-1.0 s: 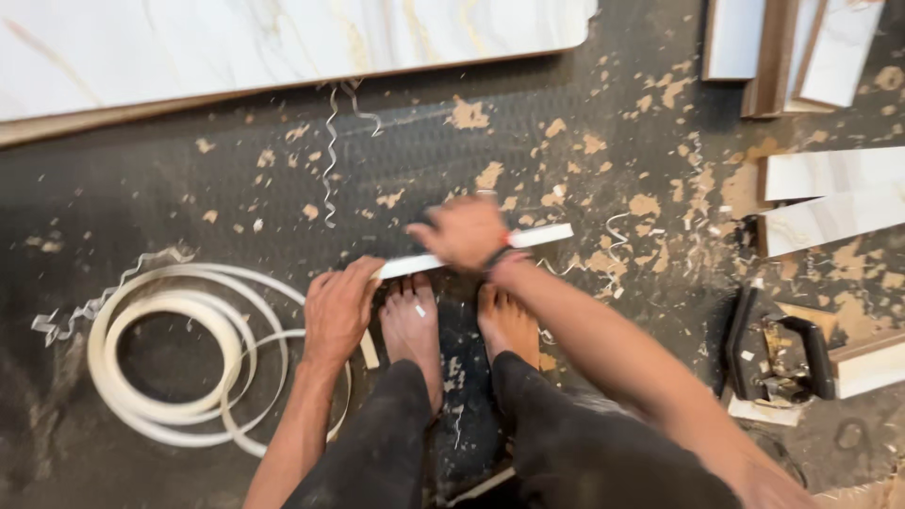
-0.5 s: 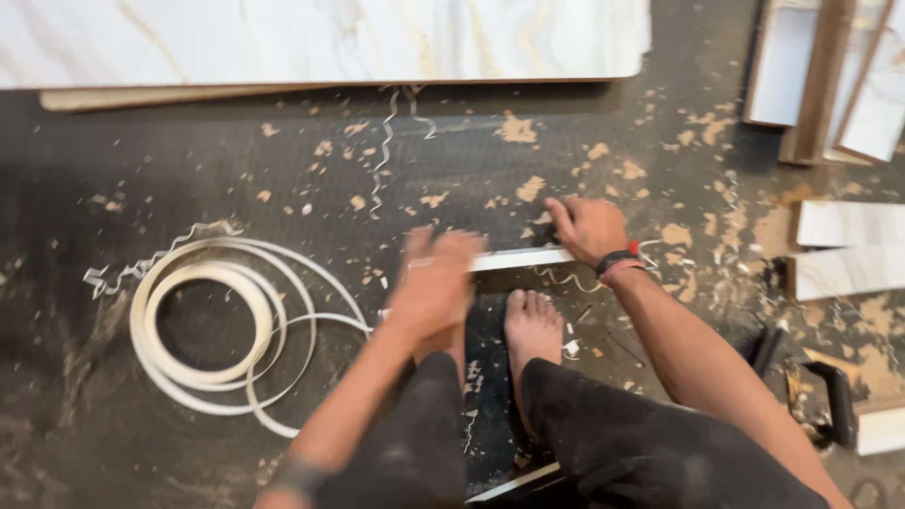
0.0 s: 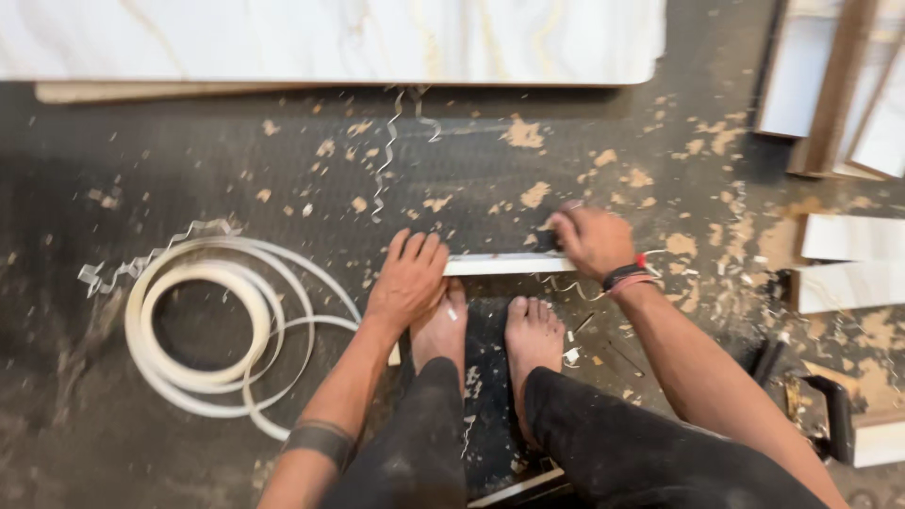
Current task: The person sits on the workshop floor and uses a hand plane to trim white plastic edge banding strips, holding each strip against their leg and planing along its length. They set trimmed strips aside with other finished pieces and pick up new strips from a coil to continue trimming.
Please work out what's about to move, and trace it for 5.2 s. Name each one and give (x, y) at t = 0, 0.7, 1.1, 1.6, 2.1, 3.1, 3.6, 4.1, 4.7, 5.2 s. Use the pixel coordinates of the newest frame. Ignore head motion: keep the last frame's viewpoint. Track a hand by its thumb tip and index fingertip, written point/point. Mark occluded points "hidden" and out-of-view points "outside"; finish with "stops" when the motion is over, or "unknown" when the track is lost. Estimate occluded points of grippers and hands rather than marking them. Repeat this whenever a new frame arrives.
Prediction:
short marble-patterned board: (502, 263) (501, 265) (499, 260) (498, 259) (507, 261) (460, 263) (454, 285) (464, 313) (466, 313) (495, 297)
small dark metal plane blade: (550, 229) (558, 239) hidden hidden hidden (602, 327) (593, 303) (574, 308) (572, 321) (566, 303)
left hand: (439, 277)/(440, 246) (430, 273)/(438, 249) (436, 268)/(444, 237) (426, 270)/(436, 243) (436, 278)/(445, 239) (392, 263)/(367, 231) (380, 285)/(362, 256) (389, 295)/(380, 268) (392, 296)/(375, 262) (446, 277)/(430, 228)
right hand: (552, 212)/(559, 213) (527, 266)/(543, 215) (502, 246)/(511, 233) (526, 224)/(548, 229) (635, 231)/(611, 241) (589, 341)/(618, 309) (599, 303)/(601, 281) (584, 301)/(578, 289) (576, 308)/(568, 297) (573, 300)/(564, 296)

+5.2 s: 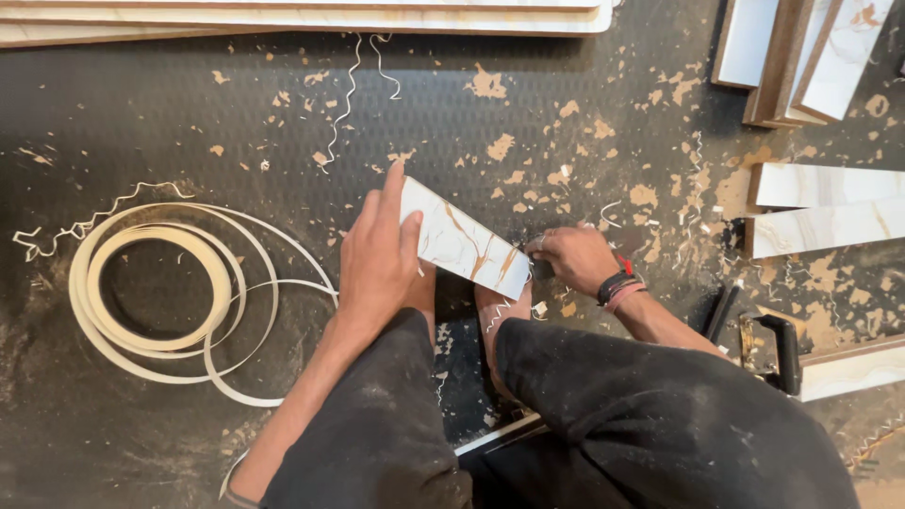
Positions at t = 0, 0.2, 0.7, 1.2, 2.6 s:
short marble-patterned board: (460, 240) (459, 244) (465, 242) (468, 240) (589, 261)
small dark metal plane blade: (533, 257) (546, 272) (487, 232) (515, 168) hidden
left hand: (409, 221)/(391, 171) (401, 207)/(377, 163) (412, 213)/(395, 170) (412, 226)/(379, 169) (422, 223)/(418, 203)
right hand: (539, 254)/(531, 251) (547, 256)/(540, 250) (497, 213)/(475, 214) (512, 138)/(501, 129) (437, 268)/(448, 230)

